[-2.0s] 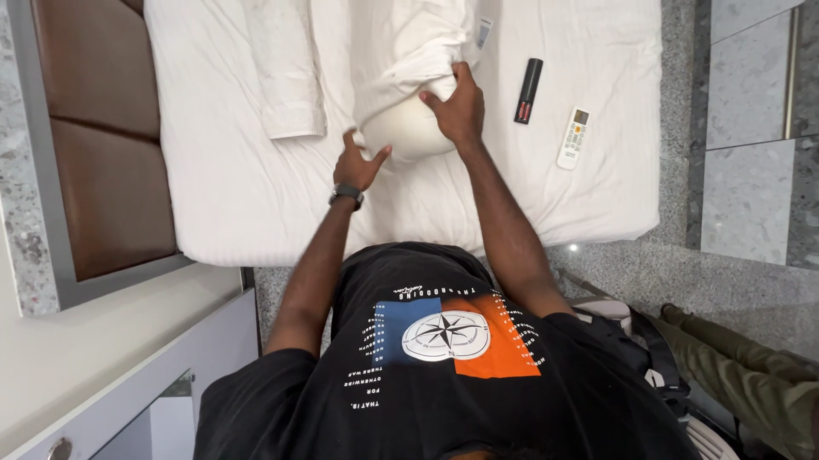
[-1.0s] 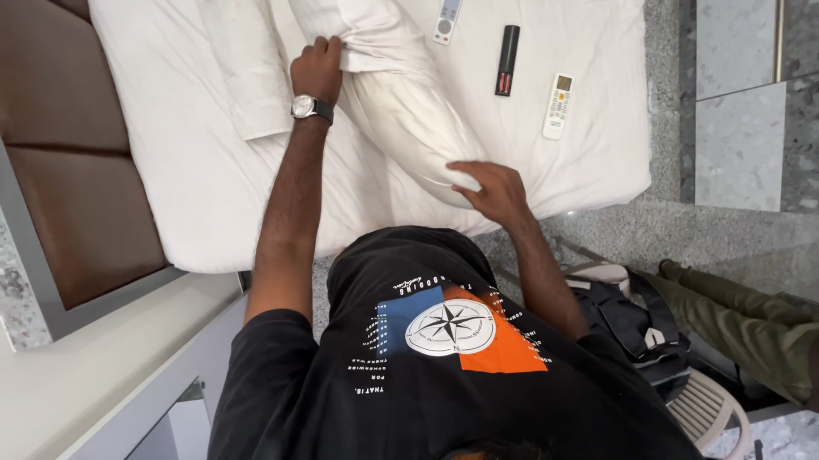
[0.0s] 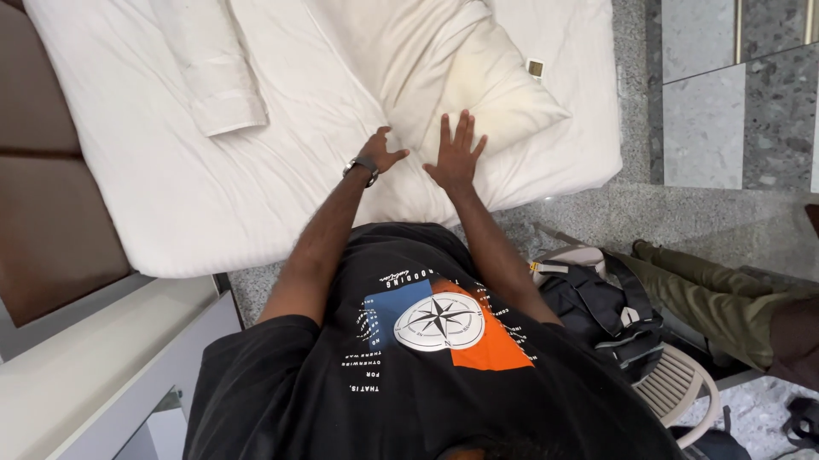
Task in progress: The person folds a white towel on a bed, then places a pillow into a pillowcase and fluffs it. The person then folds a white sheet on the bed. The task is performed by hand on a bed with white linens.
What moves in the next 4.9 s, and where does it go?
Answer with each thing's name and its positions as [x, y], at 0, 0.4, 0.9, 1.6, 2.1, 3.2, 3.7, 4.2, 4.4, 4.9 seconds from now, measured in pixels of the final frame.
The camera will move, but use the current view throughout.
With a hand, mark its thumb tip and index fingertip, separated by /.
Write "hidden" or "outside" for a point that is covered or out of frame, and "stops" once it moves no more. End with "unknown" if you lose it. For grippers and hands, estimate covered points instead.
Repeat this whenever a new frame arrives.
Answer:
cream pillow: [458, 70] [458, 64] [428, 81] [380, 130] [359, 157] [336, 104] [331, 109] [341, 95] [348, 118] [349, 115]
white pillowcase: [412, 45] [410, 48] [406, 43] [405, 119] [397, 133] [388, 69] [418, 44] [406, 35] [409, 51] [361, 41]
left hand: [409, 155]/[386, 128] [417, 164]/[404, 150] [392, 134]/[379, 119] [298, 169]/[287, 143] [307, 277]/[295, 211] [308, 154]/[258, 133] [298, 138]/[242, 124] [310, 135]/[295, 128] [307, 135]/[299, 119] [316, 152]/[293, 130]
right hand: [422, 166]/[448, 112] [441, 134]/[444, 121] [393, 118]/[403, 119] [323, 191]/[307, 157] [408, 204]/[385, 189] [303, 135]/[310, 123] [418, 42]/[430, 41] [387, 147]/[385, 148] [403, 123]/[385, 119] [378, 95]/[380, 73]

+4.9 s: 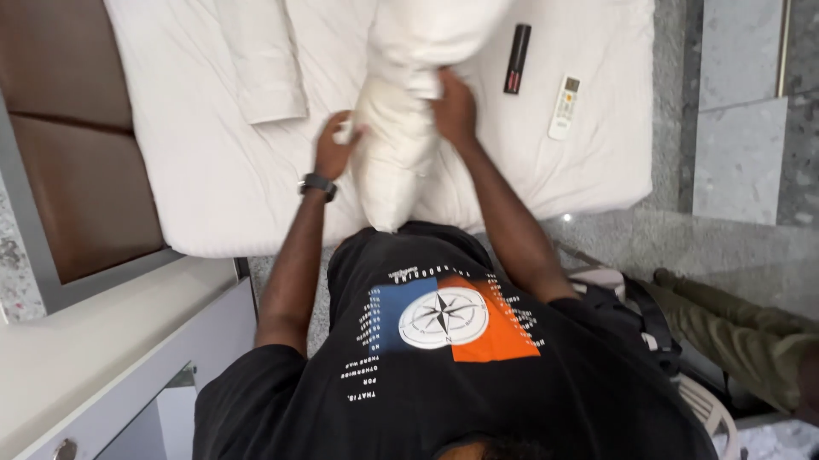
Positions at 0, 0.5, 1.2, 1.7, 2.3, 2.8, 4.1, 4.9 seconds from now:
cream pillow: [406, 102] [434, 109] [446, 114] [461, 109] [379, 101] [368, 102] [390, 90] [327, 123]
white pillowcase: [429, 32] [466, 43] [496, 30] [531, 30] [427, 35] [366, 21] hidden [456, 60]
left hand: [368, 135]/[348, 112] [401, 145]/[408, 134] [393, 160]/[394, 151] [401, 139]/[383, 120] [382, 69]/[355, 40] [365, 118]/[356, 85] [375, 151]/[378, 130] [385, 70]/[357, 55]
right hand: [437, 85]/[443, 64] [481, 87]/[485, 65] [449, 99]/[523, 75] [504, 105]/[508, 87] [444, 100]/[452, 80] [399, 119]/[399, 97] [458, 3]/outside [402, 77]/[412, 58]

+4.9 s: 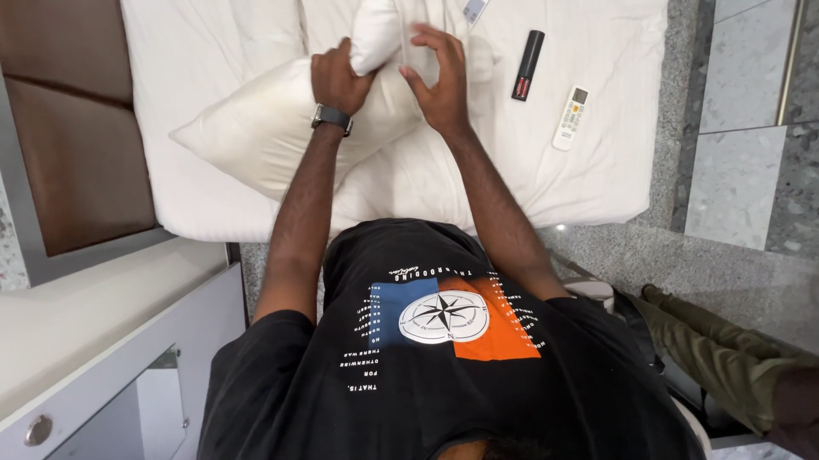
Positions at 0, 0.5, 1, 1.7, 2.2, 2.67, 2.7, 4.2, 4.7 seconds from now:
cream pillow: [320, 115] [350, 111] [423, 112] [419, 129] [441, 127] [444, 129] [444, 129] [386, 134] [388, 125]
white pillowcase: [454, 57] [461, 59] [398, 37] [388, 19] [379, 2] [383, 45] stops
left hand: [381, 63]/[353, 47] [362, 41]/[355, 28] [343, 66]/[329, 60] [377, 32]/outside outside [406, 5]/outside [405, 16]/outside [305, 173]/[268, 181] [328, 155]/[276, 104]
right hand: [399, 72]/[410, 53] [431, 138]/[449, 127] [452, 75]/[473, 53] [398, 90]/[428, 68] [451, 119]/[481, 112] [454, 115]/[485, 104] [455, 114]/[485, 100] [474, 134]/[505, 129] [450, 147]/[451, 150]

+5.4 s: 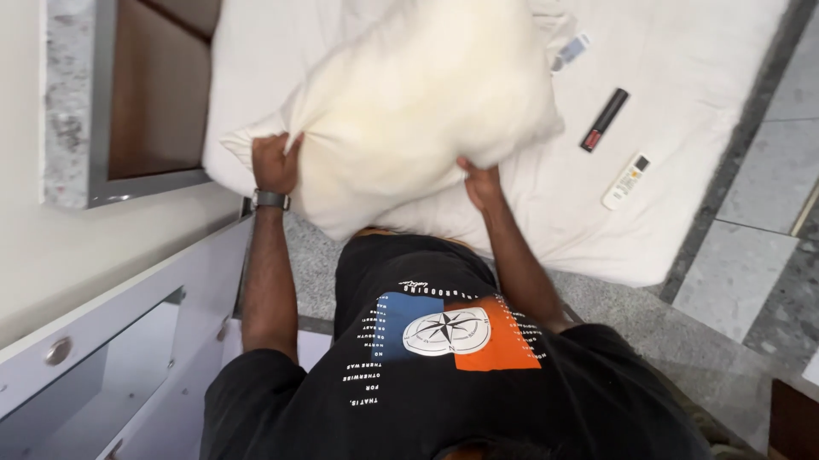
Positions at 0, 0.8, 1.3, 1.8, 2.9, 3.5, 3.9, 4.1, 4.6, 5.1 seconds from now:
cream pillow: [409, 109] [272, 36] [217, 79] stops
white pillowcase: [550, 28] [550, 28] [550, 28] [550, 28] [550, 28] [550, 28] [491, 69] [457, 74] [441, 86] [488, 109]
black remote with red label: [604, 119] [604, 119] [604, 119] [604, 119] [625, 168] [672, 160] [647, 204] stops
white remote with orange button: [627, 181] [627, 181] [627, 181] [627, 181] [677, 203] [655, 223] stops
white remote with blue-grey panel: [569, 52] [569, 52] [569, 52] [569, 52] [569, 52] [569, 52] [569, 52] [558, 67] [626, 138] [661, 204]
left hand: [306, 136]/[296, 150] [239, 48]/[237, 63] [367, 188]/[363, 160] [455, 186]/[441, 170] [627, 198]/[619, 180] [477, 84]/[481, 47] [413, 125]/[412, 114] [406, 133]/[410, 120] [406, 124]/[409, 105] [500, 192]/[500, 174]
right hand: [457, 160]/[473, 131] [310, 86]/[328, 61] [435, 179]/[441, 155] [521, 218]/[528, 204] [671, 203]/[692, 208] [639, 159]/[671, 154] [530, 109]/[539, 81] [529, 91]/[531, 71] [584, 171]/[597, 147] [493, 193]/[520, 163]

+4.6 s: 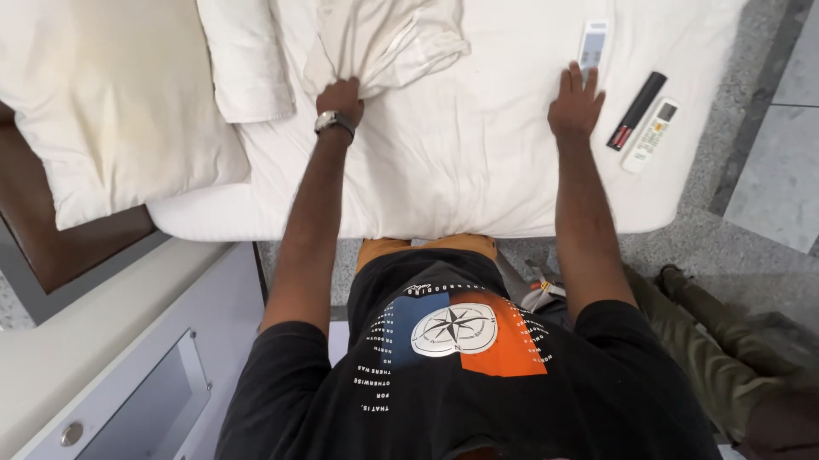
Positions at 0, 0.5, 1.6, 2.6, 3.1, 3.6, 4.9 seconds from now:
white pillowcase: [384, 45] [430, 60] [496, 64] [497, 145] [462, 147] [506, 116] [441, 116]
white remote with blue-grey panel: [591, 51] [626, 120] stops
left hand: [356, 97]/[353, 76] [459, 149]/[455, 129] [359, 68]/[367, 55] [476, 165]/[483, 128] [471, 110]/[484, 126] [503, 138]/[521, 150] [353, 80]/[353, 103]
right hand: [558, 98]/[567, 68] [454, 151]/[473, 113] [653, 88]/[675, 63] [566, 146]/[546, 121] [553, 126]/[550, 123] [501, 113]/[489, 100] [523, 116]/[513, 108]

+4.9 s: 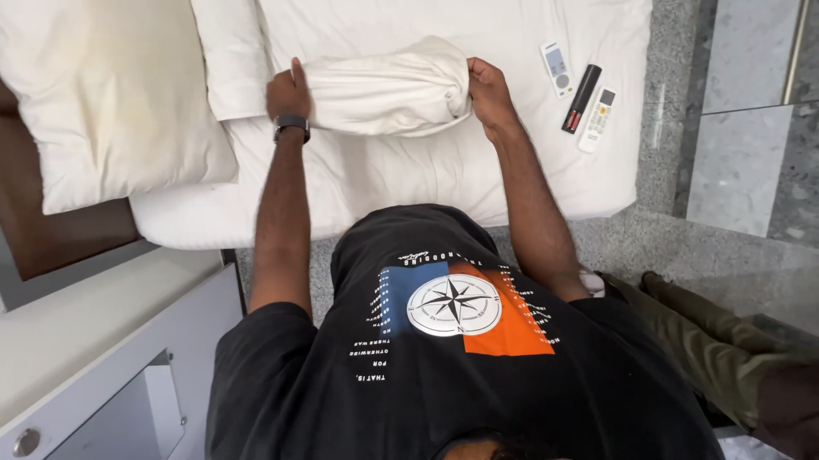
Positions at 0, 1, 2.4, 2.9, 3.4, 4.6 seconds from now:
white pillowcase: [388, 92] [415, 87] [413, 93] [425, 94] [433, 80] [418, 82]
left hand: [298, 56]/[301, 83] [424, 93]/[429, 81] [414, 75]/[422, 91] [393, 64]/[411, 63] [423, 92]/[396, 62] [381, 55]/[399, 64]
right hand: [457, 73]/[448, 67] [466, 57]/[470, 46] [431, 92]/[429, 96] [463, 72]/[458, 87] [472, 68]/[461, 59] [452, 86]/[450, 88]

